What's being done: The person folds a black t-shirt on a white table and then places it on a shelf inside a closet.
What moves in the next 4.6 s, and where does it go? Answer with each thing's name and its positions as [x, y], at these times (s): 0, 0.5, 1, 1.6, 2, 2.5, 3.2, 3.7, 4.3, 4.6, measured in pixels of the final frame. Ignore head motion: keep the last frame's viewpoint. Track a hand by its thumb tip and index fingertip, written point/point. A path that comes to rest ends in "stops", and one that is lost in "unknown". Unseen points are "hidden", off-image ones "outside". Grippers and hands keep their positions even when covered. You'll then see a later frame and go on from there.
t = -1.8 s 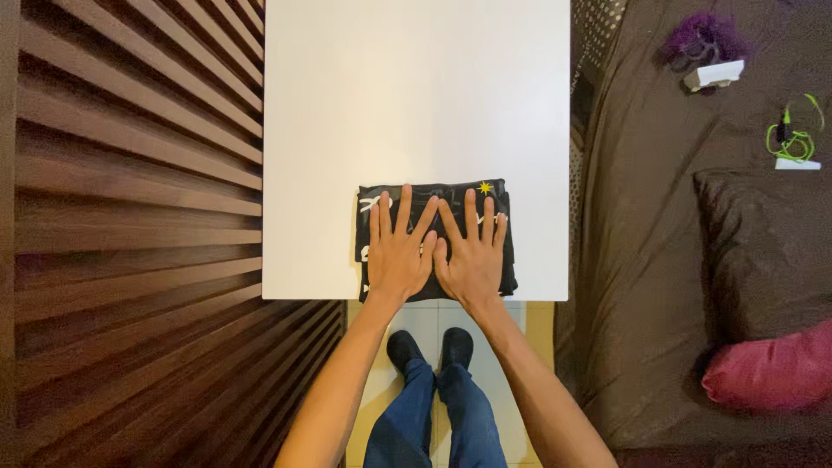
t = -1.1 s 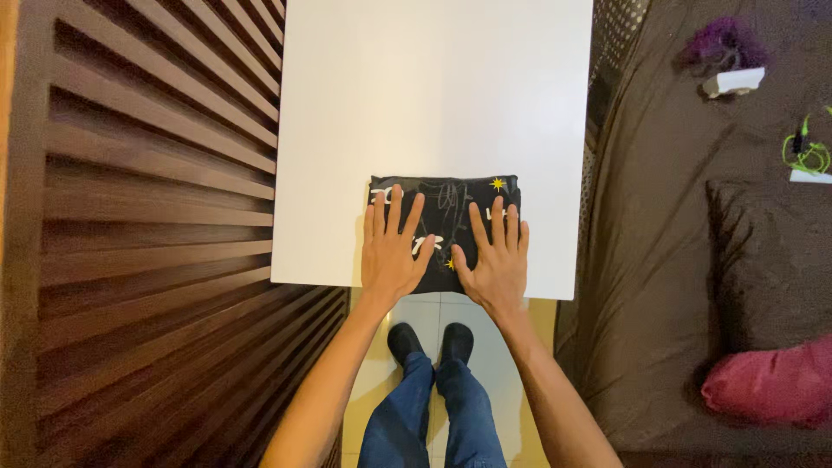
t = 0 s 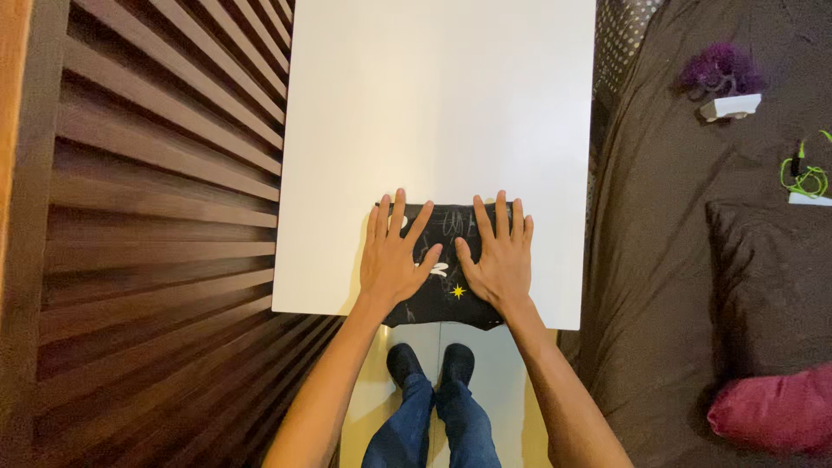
black printed t-shirt: [449, 263] [449, 263] [449, 263] [450, 259] [453, 226] [455, 219] [455, 219] [452, 214] [458, 214] [478, 248]
left hand: [438, 245]/[429, 201] [437, 235]/[422, 192] [433, 220]/[414, 178] [443, 270]/[436, 229] [447, 234]/[442, 193] [448, 237]/[436, 192] [415, 271]/[421, 232] [391, 281]/[402, 247] [398, 262]/[395, 243] [395, 250]/[389, 237]
right hand: [459, 240]/[478, 199] [468, 228]/[489, 187] [469, 219]/[486, 181] [450, 268]/[463, 227] [453, 233]/[467, 191] [458, 237]/[477, 191] [491, 287]/[507, 247] [504, 277]/[507, 251] [523, 264]/[528, 253] [560, 255]/[569, 239]

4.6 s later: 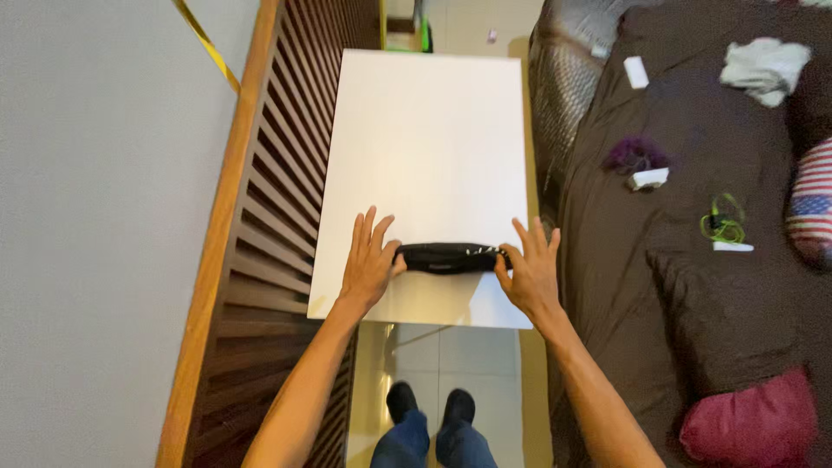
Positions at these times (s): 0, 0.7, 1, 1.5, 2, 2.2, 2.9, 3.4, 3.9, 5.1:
black printed t-shirt: [450, 257] [453, 240] [450, 230] [447, 232] [452, 225] stops
left hand: [397, 256]/[393, 246] [410, 219]/[403, 213] [412, 198]/[401, 195] [411, 195]/[401, 191] [445, 208]/[444, 185] [445, 209]/[445, 183] [444, 209]/[439, 180] [442, 224]/[434, 191] [419, 220]/[401, 203] [401, 213]/[396, 216]
right hand: [500, 257]/[504, 246] [504, 221]/[507, 214] [494, 197]/[496, 195] [488, 195]/[491, 192] [470, 215]/[481, 193] [470, 218]/[482, 196] [468, 220]/[487, 198] [457, 231]/[475, 205] [481, 236]/[502, 219] [497, 252]/[505, 255]

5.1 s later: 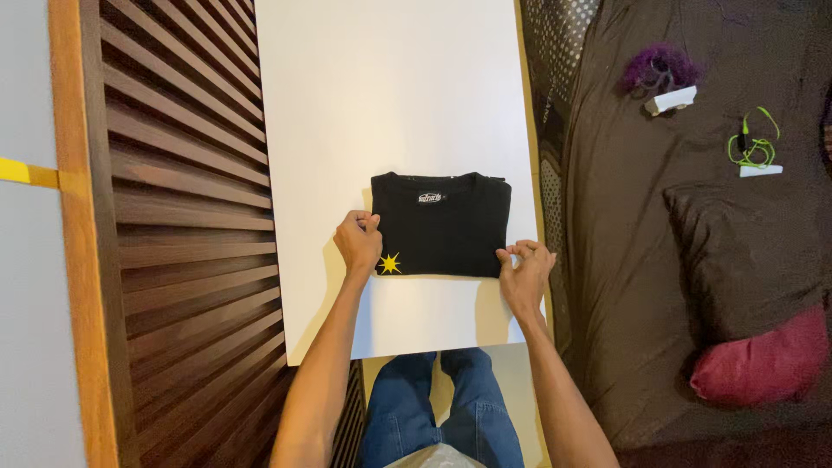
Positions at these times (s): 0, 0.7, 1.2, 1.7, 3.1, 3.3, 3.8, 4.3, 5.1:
left hand: [376, 217]/[370, 220] [389, 221]/[373, 206] [428, 233]/[411, 198] [427, 219]/[401, 179] [436, 230]/[428, 195] [436, 230]/[429, 195] [380, 220]/[366, 211] [366, 206]/[379, 219] [378, 213]/[394, 227]
right hand: [499, 252]/[508, 253] [495, 227]/[512, 218] [454, 233]/[476, 198] [451, 212]/[479, 176] [443, 232]/[454, 200] [443, 232]/[455, 198] [516, 216]/[519, 206] [546, 197]/[508, 213] [532, 183]/[496, 206]

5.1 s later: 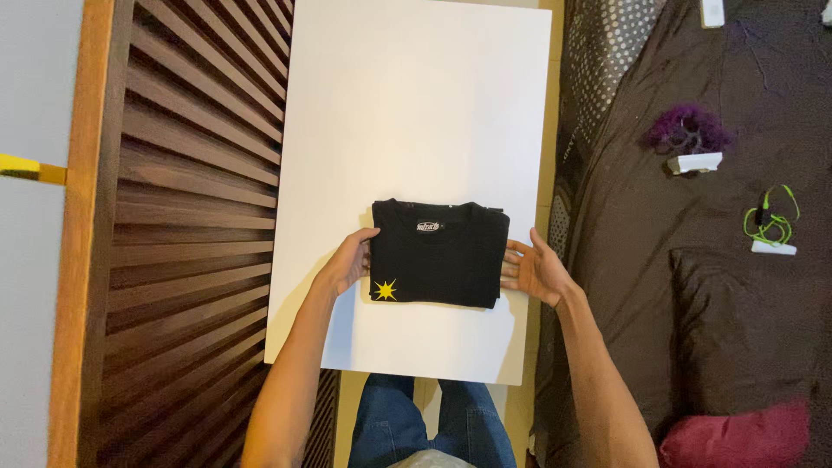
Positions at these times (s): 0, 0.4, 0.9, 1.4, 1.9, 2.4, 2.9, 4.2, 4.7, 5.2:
black printed t-shirt: [438, 254] [438, 257] [437, 265] [492, 264] [662, 278] [792, 287] [778, 216] outside outside outside
left hand: [376, 230]/[390, 244] [369, 240]/[383, 232] [379, 266]/[381, 234] [420, 243]/[430, 201] [581, 250]/[586, 198] [698, 263]/[692, 204] [680, 187]/[665, 128] outside outside outside
right hand: [532, 228]/[494, 242] [515, 236]/[489, 240] [501, 267]/[496, 245] [568, 288]/[566, 251] [748, 309]/[723, 267] outside outside outside outside outside

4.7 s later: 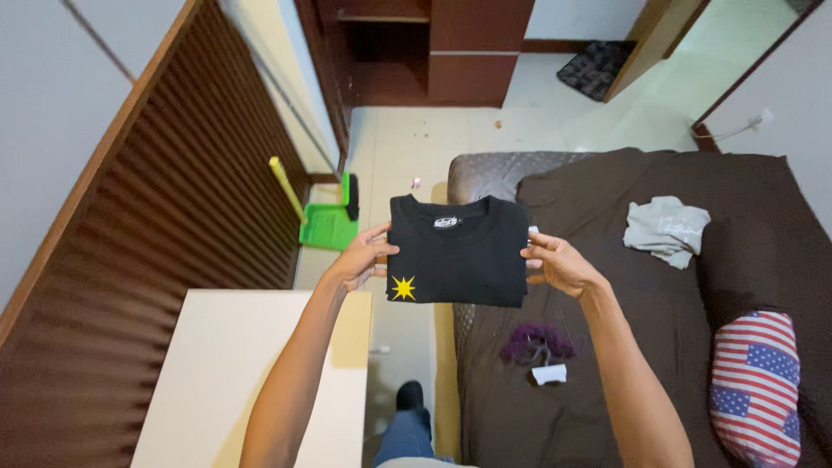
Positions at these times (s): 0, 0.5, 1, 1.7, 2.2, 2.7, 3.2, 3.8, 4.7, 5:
black printed t-shirt: [458, 252] [434, 195] [438, 163] [462, 111] [438, 73] [424, 46] [396, 23] [366, 24] outside outside
left hand: [396, 249]/[399, 223] [376, 191]/[381, 171] [390, 156]/[390, 145] [417, 106]/[413, 97] [402, 64]/[402, 56] [392, 42]/[386, 35] [363, 23]/[357, 18] [338, 22]/[337, 16] outside outside
right hand: [526, 250]/[519, 234] [497, 196]/[494, 184] [494, 158]/[486, 151] [512, 105]/[503, 97] [483, 68]/[478, 64] [464, 37]/[458, 34] [432, 11]/[422, 10] [397, 11]/[394, 9] outside outside

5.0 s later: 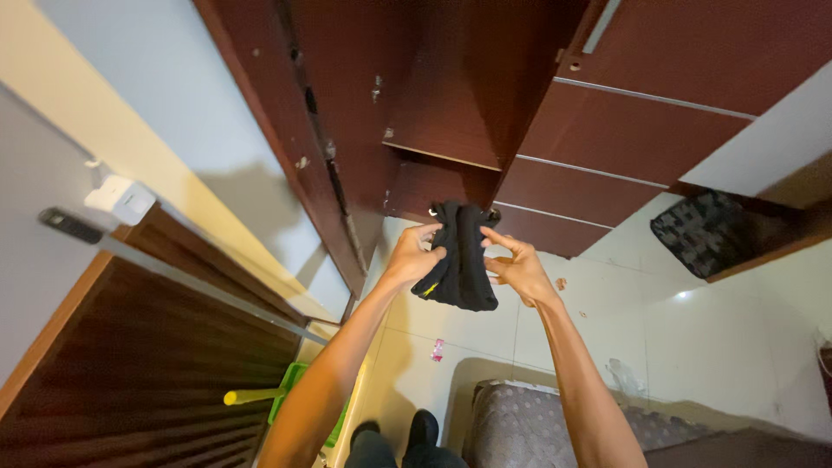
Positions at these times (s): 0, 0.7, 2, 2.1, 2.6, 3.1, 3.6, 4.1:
black printed t-shirt: [458, 256] [473, 211] [523, 132] [524, 127] [532, 67] [545, 23] [549, 6] [543, 13]
left hand: [443, 250]/[441, 225] [473, 204]/[469, 200] [518, 129]/[515, 123] [519, 123]/[516, 118] [524, 61]/[521, 59] [537, 17]/[531, 14] outside [539, 9]/[533, 6]
right hand: [483, 260]/[480, 232] [477, 219]/[482, 190] [596, 116]/[561, 123] [612, 107]/[574, 114] [686, 24]/[636, 29] [629, 26]/[629, 2] [617, 7]/outside [616, 8]/outside

